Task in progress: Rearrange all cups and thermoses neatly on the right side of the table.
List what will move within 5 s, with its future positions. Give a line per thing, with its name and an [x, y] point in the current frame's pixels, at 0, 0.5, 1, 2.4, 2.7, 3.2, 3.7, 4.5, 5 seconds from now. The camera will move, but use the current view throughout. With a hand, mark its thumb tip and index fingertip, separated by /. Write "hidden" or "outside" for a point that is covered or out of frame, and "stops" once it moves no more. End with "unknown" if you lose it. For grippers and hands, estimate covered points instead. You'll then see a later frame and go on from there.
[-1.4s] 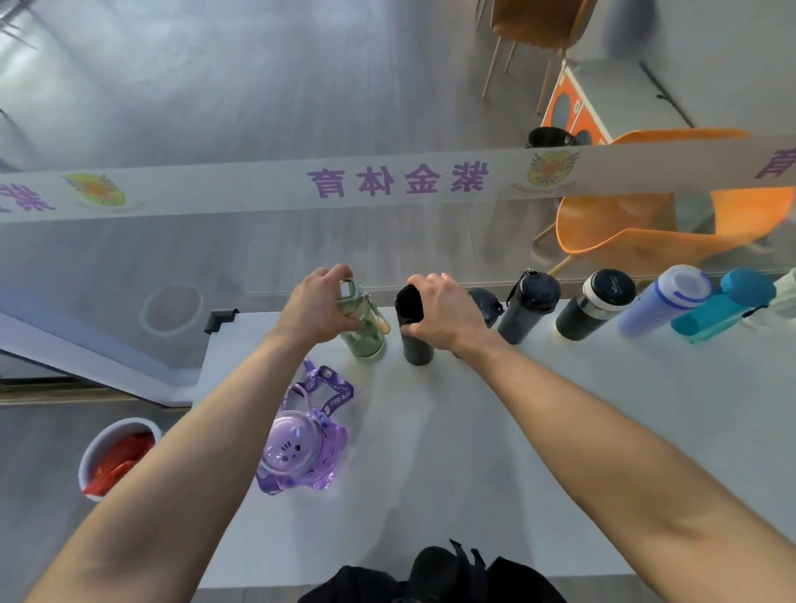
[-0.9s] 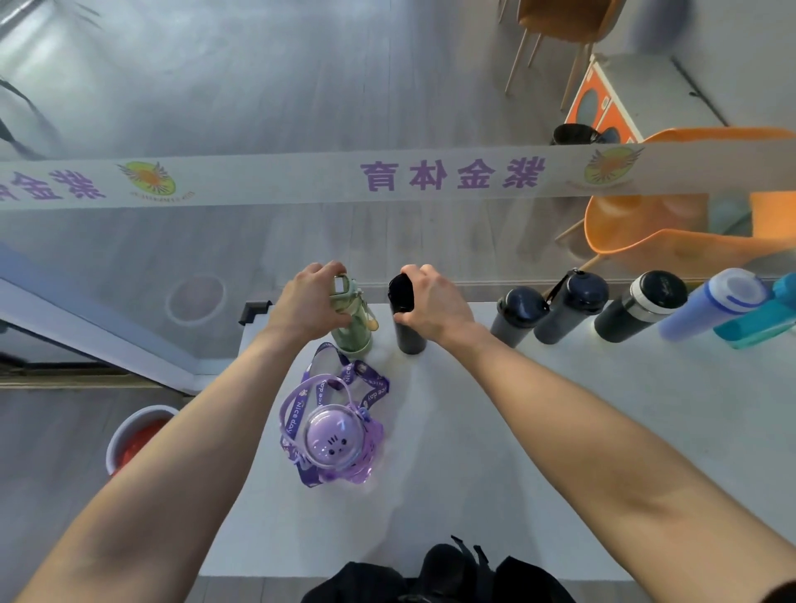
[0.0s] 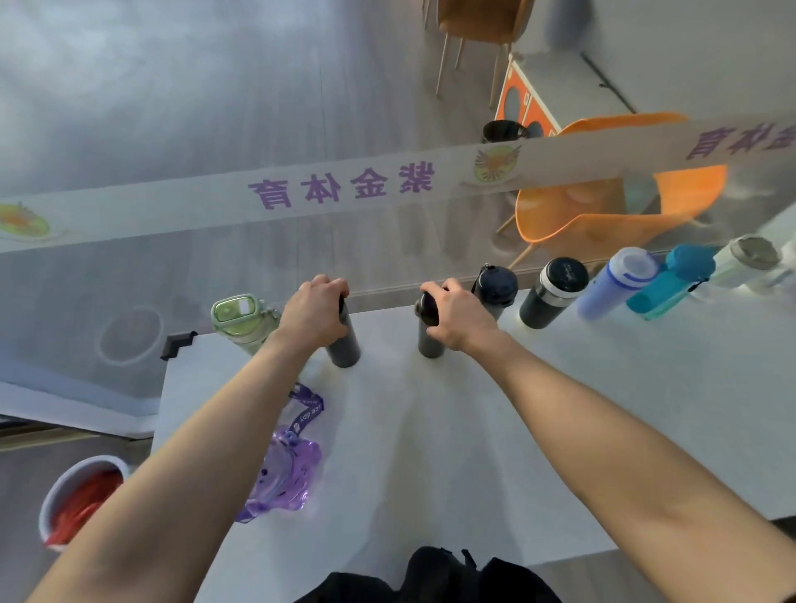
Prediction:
green translucent bottle: [250, 326] [250, 326] [250, 326] [278, 337] stops
slim black thermos: [342, 336] [378, 321] [371, 323] [361, 317] stops
short dark bottle with black lid: [430, 327] [427, 318] [424, 318] [427, 308] stops
purple kids bottle with strap: [281, 472] [281, 472] [281, 472] [292, 456] [292, 453] [223, 363] [250, 364] [251, 351] [250, 347]
left hand: [344, 330]/[347, 296] [380, 319]/[384, 283] [366, 324]/[374, 288] [278, 500]/[273, 421] [266, 508]/[270, 433] [206, 392]/[185, 349] [229, 393]/[222, 335] [225, 358]/[234, 317] [215, 357]/[231, 311]
right hand: [429, 334]/[423, 294] [424, 321]/[419, 286] [419, 321]/[418, 282] [267, 332]/[276, 291] [277, 332]/[286, 291] [279, 334]/[283, 295] stops

